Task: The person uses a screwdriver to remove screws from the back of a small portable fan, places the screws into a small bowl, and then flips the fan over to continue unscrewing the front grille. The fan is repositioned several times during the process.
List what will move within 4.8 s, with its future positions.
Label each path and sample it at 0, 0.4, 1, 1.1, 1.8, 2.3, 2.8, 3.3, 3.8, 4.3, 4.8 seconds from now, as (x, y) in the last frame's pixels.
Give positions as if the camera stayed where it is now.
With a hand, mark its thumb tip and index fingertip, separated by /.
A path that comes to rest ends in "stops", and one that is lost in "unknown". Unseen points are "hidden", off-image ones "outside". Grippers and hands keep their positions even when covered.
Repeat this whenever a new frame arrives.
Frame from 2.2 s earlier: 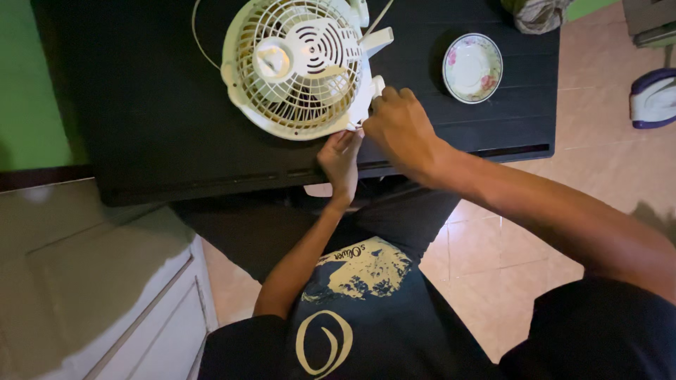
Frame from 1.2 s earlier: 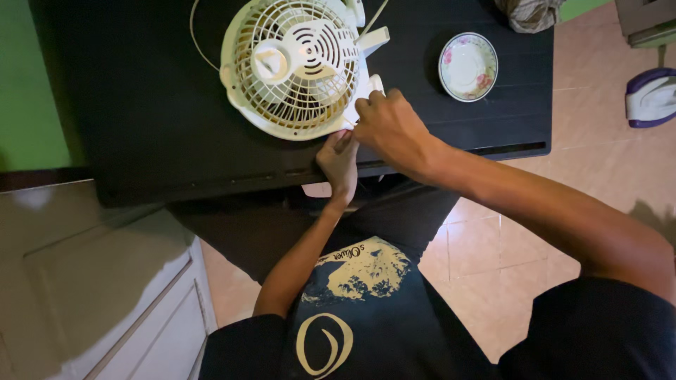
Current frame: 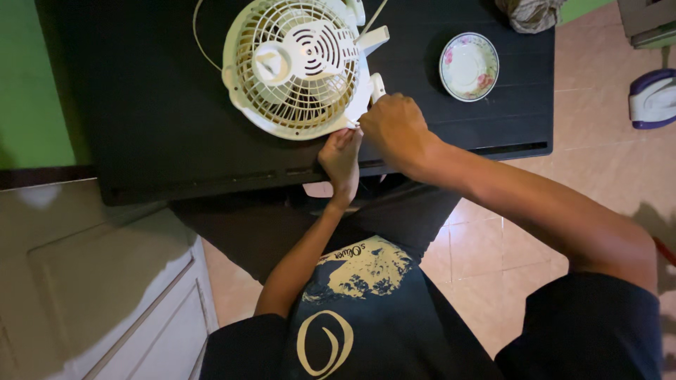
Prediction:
orange-handled screwdriver: (358, 122) (356, 126) (362, 123) (363, 124) (365, 123) (369, 123) (369, 124) (368, 124) (367, 128) (368, 125) (374, 123)
left hand: (359, 133)/(356, 127) (357, 137)/(356, 124) (358, 134)/(355, 128) (358, 134)/(354, 128) (360, 135)/(357, 128) (318, 131)/(312, 132) (364, 76)/(339, 12) (364, 79)/(335, 15) (362, 76)/(334, 15) stops
right hand: (381, 135)/(379, 127) (366, 140)/(371, 136) (376, 135)/(379, 133) (376, 135)/(380, 135) (373, 136)/(378, 136) (383, 124)/(384, 122) (381, 136)/(383, 133) (388, 132)/(386, 126) (379, 137)/(383, 135) (380, 135)/(384, 133) (381, 129)/(384, 125)

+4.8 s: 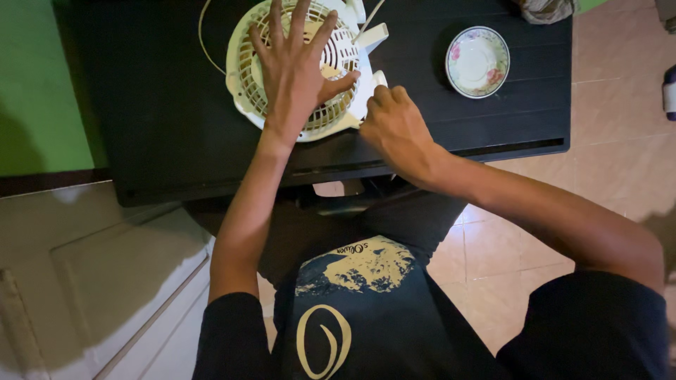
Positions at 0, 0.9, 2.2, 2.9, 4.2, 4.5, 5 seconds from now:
orange-handled screwdriver: (362, 123) (387, 118) (412, 88) (412, 88) (445, 94) (467, 104) (394, 130)
left hand: (363, 74)/(331, 16) (359, 77)/(330, 17) (348, 80)/(324, 19) (347, 82)/(324, 21) (327, 44)/(280, 3) (351, 95)/(341, 18) (364, 85)/(338, 6)
right hand: (376, 130)/(380, 126) (400, 127)/(394, 120) (359, 129)/(359, 122) (406, 100)/(405, 98) (429, 108)/(429, 99) (444, 111)/(444, 101) (398, 135)/(402, 133)

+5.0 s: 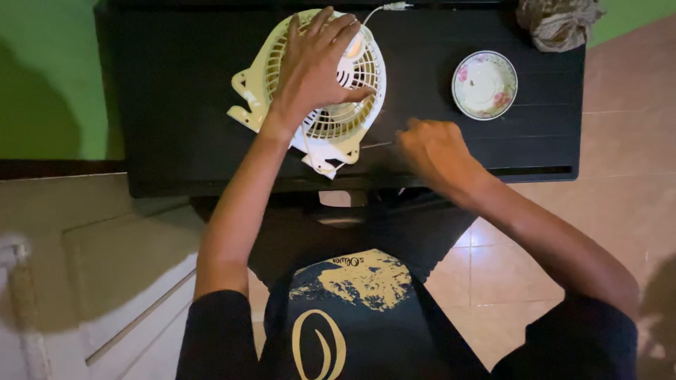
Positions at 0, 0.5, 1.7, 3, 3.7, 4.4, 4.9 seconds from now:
orange-handled screwdriver: (393, 142) (373, 138) (362, 138) (367, 138) (362, 136) stops
left hand: (374, 98)/(355, 22) (379, 90)/(352, 21) (381, 88)/(351, 20) stops
right hand: (403, 148)/(408, 147) (405, 150)/(406, 150) (393, 152)/(390, 146) (400, 158)/(397, 152) (392, 164)/(391, 162) (395, 155)/(391, 150) (389, 159)/(391, 156)

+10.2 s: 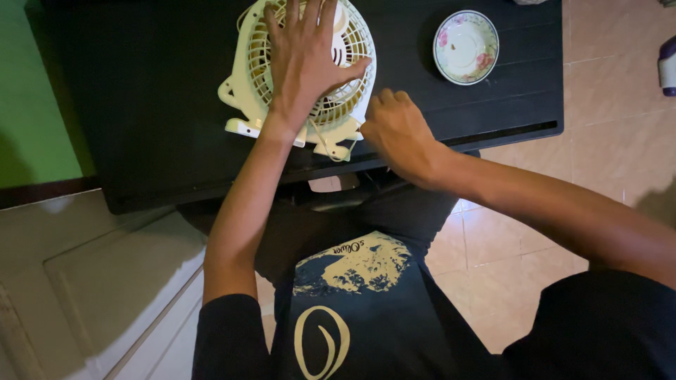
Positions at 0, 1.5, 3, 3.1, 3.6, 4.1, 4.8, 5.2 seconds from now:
orange-handled screwdriver: (359, 122) (363, 124) (374, 123) (374, 123) (377, 124) (423, 90) (400, 86) (400, 86)
right hand: (377, 135)/(378, 132) (388, 133)/(384, 126) (390, 138)/(392, 132) (389, 138)/(393, 132) (392, 136)/(394, 135) (433, 101)/(430, 83) (361, 128)/(369, 124) (362, 125)/(365, 118)

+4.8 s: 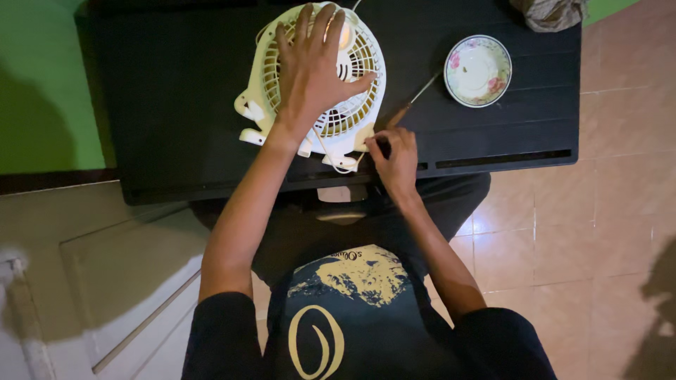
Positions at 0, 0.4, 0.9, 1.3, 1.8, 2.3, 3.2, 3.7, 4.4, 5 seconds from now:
small white portable fan: (316, 84) (318, 85) (316, 85) (316, 84) (317, 85) (322, 85) (327, 84) (325, 88) stops
orange-handled screwdriver: (412, 101) (412, 101) (412, 101) (412, 101) (412, 101) (412, 101) (449, 99) (429, 95) (399, 94) hidden
left hand: (372, 77)/(336, 11) (374, 79)/(337, 13) (375, 81)/(339, 13) (372, 79)/(337, 13) (373, 81)/(338, 14) (369, 94)/(350, 18) (368, 121)/(378, 62) (371, 127)/(374, 54) (375, 122)/(369, 50) (380, 126)/(364, 33)
right hand: (370, 142)/(379, 139) (372, 140)/(374, 133) (371, 141)/(374, 136) (373, 138)/(377, 135) (441, 104)/(438, 103) (477, 85)/(477, 84) (460, 112)/(457, 109) (437, 97)/(433, 93) (413, 95)/(414, 93) (404, 103)/(402, 96)

